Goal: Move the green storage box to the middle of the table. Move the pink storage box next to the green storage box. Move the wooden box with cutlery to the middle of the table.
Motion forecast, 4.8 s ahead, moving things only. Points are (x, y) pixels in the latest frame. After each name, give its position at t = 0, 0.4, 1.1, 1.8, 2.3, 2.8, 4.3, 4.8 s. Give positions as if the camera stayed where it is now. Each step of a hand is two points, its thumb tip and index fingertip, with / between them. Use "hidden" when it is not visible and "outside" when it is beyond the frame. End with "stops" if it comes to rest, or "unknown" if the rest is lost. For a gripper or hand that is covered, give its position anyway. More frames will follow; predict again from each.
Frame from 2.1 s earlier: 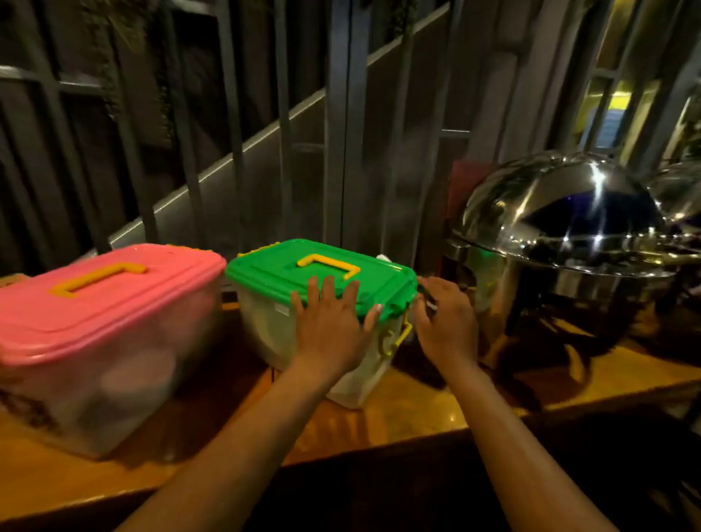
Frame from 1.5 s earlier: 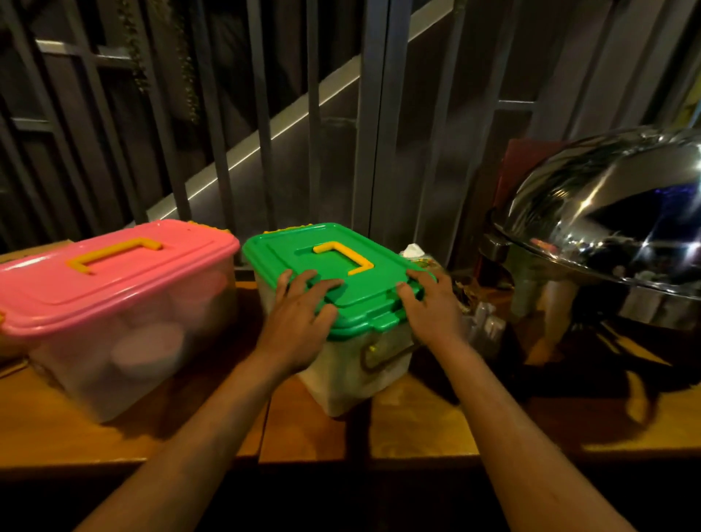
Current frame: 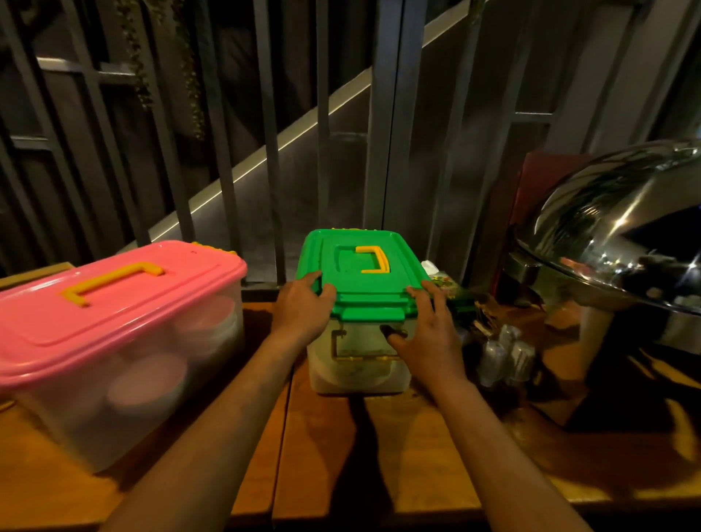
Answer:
pink-lidded storage box: (118, 340) (118, 340) (118, 340) (103, 337) (143, 334) (198, 318) outside outside
wooden box with dark chopsticks: (27, 279) (27, 279) (27, 279) (27, 279) (27, 279) (27, 279) outside (7, 351)
left hand: (327, 283)/(318, 271) (323, 280)/(318, 269) (290, 334)/(293, 307) outside (91, 340)/(105, 301) (182, 331)/(177, 285) outside outside
right hand: (386, 330)/(409, 288) (386, 328)/(408, 286) (354, 357)/(394, 296) outside/(12, 337) (143, 366)/(164, 331) (202, 336)/(243, 300) outside (21, 299)/(61, 287)

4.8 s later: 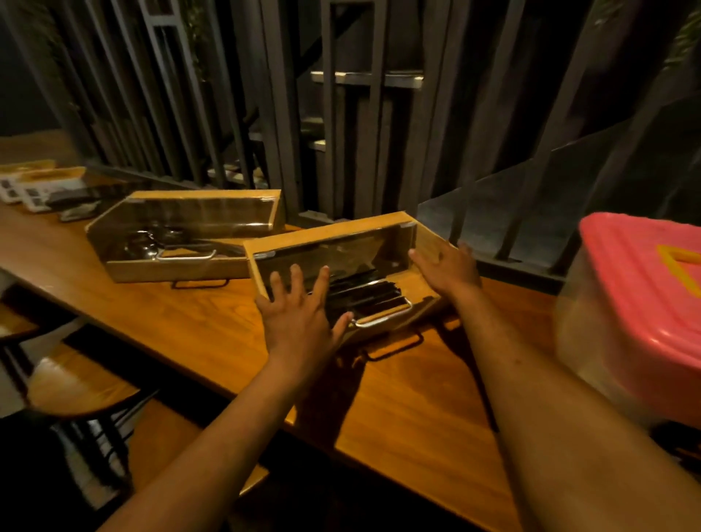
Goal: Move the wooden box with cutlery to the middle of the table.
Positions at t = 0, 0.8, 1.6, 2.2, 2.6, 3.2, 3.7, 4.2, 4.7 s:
wooden box with dark chopsticks: (350, 285) (417, 296) (442, 306) (447, 310) stops
wooden box with metal cutlery: (186, 236) (186, 236) (186, 236) (186, 236) (186, 236) (183, 232) (192, 235) (200, 239) (231, 253)
left hand: (352, 309)/(323, 261) (377, 286)/(373, 259) (408, 303)/(403, 269) (362, 303)/(362, 273) (217, 285)/(217, 260) (139, 226)/(137, 207) (146, 231)/(141, 209) (147, 242)/(141, 213) (162, 251)/(171, 220)
right hand: (413, 251)/(430, 242) (470, 318)/(527, 310) (511, 341)/(567, 334) (463, 340)/(491, 307) (283, 284)/(302, 255) (192, 243)/(221, 211) (204, 247)/(234, 213) (212, 249)/(242, 216) (226, 271)/(257, 242)

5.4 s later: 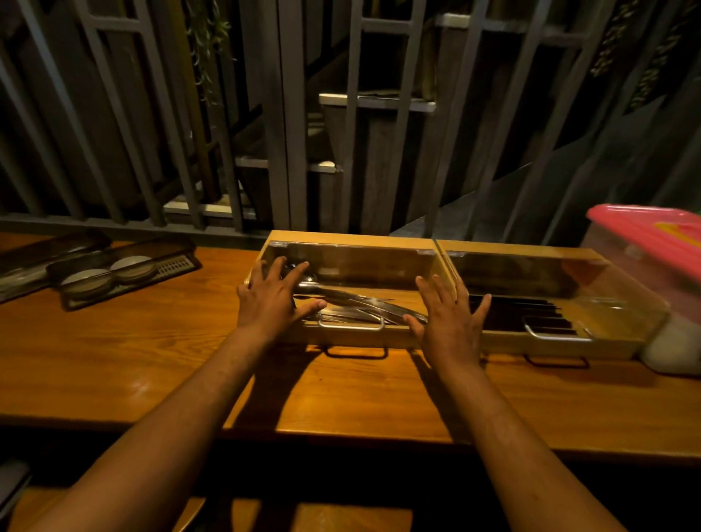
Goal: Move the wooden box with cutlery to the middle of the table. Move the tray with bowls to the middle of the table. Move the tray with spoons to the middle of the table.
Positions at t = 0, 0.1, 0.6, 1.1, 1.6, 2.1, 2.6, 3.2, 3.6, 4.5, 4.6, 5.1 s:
dark tray with bowls: (126, 272) (126, 272) (126, 272) (126, 272) (126, 272) (115, 264) (136, 275) (197, 293) (199, 291) (211, 292) stops
dark tray with spoons: (38, 269) (38, 269) (38, 269) (38, 269) (38, 269) (38, 269) (38, 269) (38, 269) (38, 269) (24, 264) (15, 268) (40, 289)
left hand: (323, 301)/(302, 260) (323, 300)/(303, 260) (322, 318)/(306, 275) (154, 332)/(136, 297) (43, 315)/(36, 281) (99, 288)/(92, 260) (89, 293)/(100, 270) (145, 304)/(154, 275) (141, 310)/(150, 277) outside outside outside
right hand: (405, 312)/(423, 272) (407, 312)/(425, 272) (399, 314)/(414, 270) (201, 306)/(213, 263) (100, 301)/(121, 270) (132, 260)/(145, 238) (136, 287)/(153, 262) (184, 317)/(203, 279) (192, 314)/(204, 276) outside/(18, 279) outside/(21, 271) (26, 312)/(46, 274)

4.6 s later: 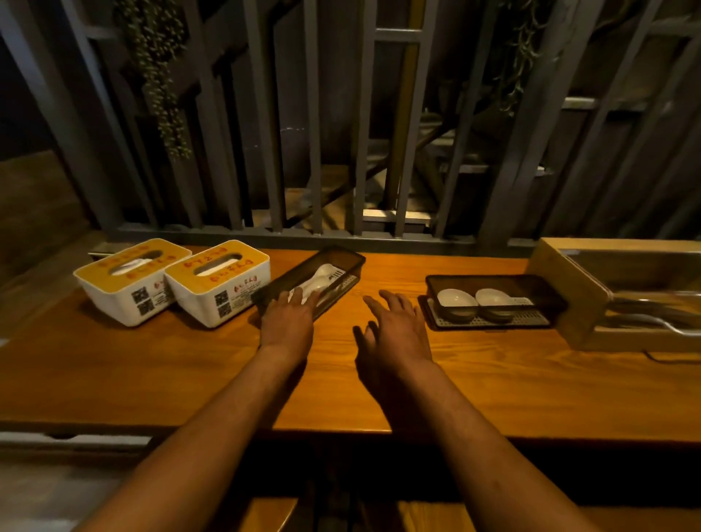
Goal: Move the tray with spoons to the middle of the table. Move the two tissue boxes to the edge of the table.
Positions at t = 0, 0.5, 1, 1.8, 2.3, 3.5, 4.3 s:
dark tray with spoons: (312, 284) (340, 305) (365, 300) (371, 302) stops
white and yellow tissue box: (219, 282) (219, 282) (219, 282) (219, 282) (223, 278) (256, 292) (268, 289)
left hand: (305, 322)/(319, 283) (302, 334)/(322, 300) (334, 331)/(352, 285) (260, 310)/(258, 276) (218, 304)/(219, 268) (188, 303)/(197, 272) (87, 283)/(105, 262)
right hand: (365, 324)/(368, 289) (373, 329)/(378, 291) (397, 337)/(403, 291) (307, 312)/(306, 273) (250, 294)/(255, 255) (233, 313)/(241, 274) (139, 287)/(142, 262)

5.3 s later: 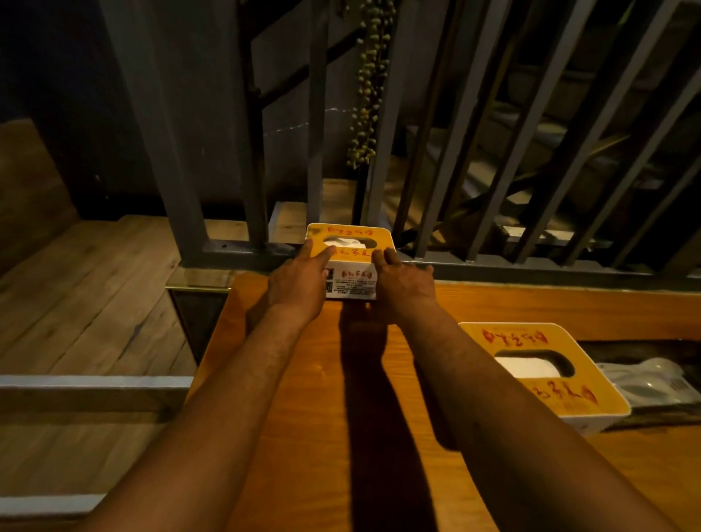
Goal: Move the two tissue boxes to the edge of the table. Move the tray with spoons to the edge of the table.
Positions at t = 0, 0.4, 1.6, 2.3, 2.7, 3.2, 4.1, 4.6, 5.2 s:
dark tray with spoons: (646, 384) (646, 384) (646, 384) (646, 384) (646, 384) (641, 382) (536, 293) (522, 276) (524, 277)
white and yellow tissue box: (531, 378) (531, 378) (499, 340) (435, 264) stops
left hand: (324, 271)/(330, 242) (326, 287)/(334, 232) (506, 376)/(497, 352) (428, 290)/(426, 252) (469, 313)/(471, 272) outside/(690, 405) (541, 317)/(541, 284) (517, 309)/(525, 263) (629, 339)/(620, 304)
right hand: (371, 306)/(378, 248) (377, 306)/(380, 240) (553, 386)/(530, 343) (465, 308)/(457, 258) (496, 327)/(491, 273) outside/(700, 392) (588, 330)/(580, 285) (565, 313)/(559, 264) (672, 346)/(654, 301)

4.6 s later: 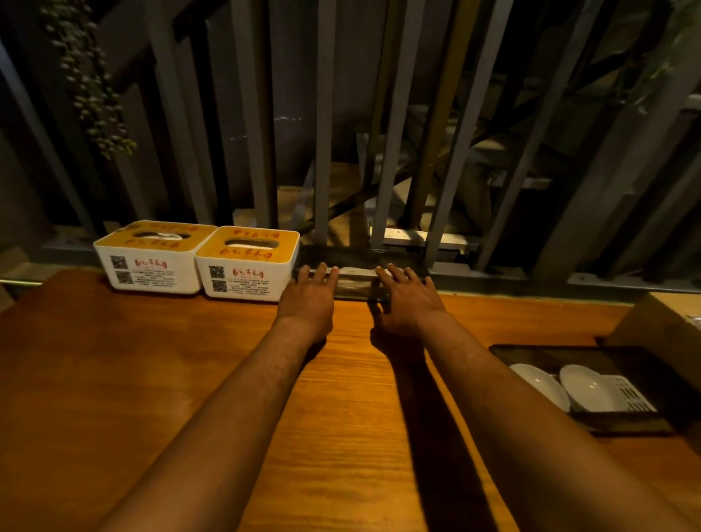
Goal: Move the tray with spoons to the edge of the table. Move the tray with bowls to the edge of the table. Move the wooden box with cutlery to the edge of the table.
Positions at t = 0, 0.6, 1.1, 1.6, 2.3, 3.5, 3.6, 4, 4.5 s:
wooden box with metal cutlery: (665, 346) (665, 346) (665, 346) (665, 346) (665, 346) (665, 346) (665, 346) (658, 349) (612, 326)
dark tray with bowls: (592, 389) (592, 389) (556, 377) (534, 357) (484, 291) (513, 292) stops
left hand: (322, 308)/(335, 261) (385, 340)/(388, 303) (621, 460)/(609, 413) (562, 422)/(553, 368) (477, 327)/(478, 280) outside outside outside outside
right hand: (375, 315)/(378, 263) (426, 348)/(425, 300) (659, 440)/(639, 397) (627, 433)/(603, 368) (529, 330)/(521, 285) outside outside outside outside

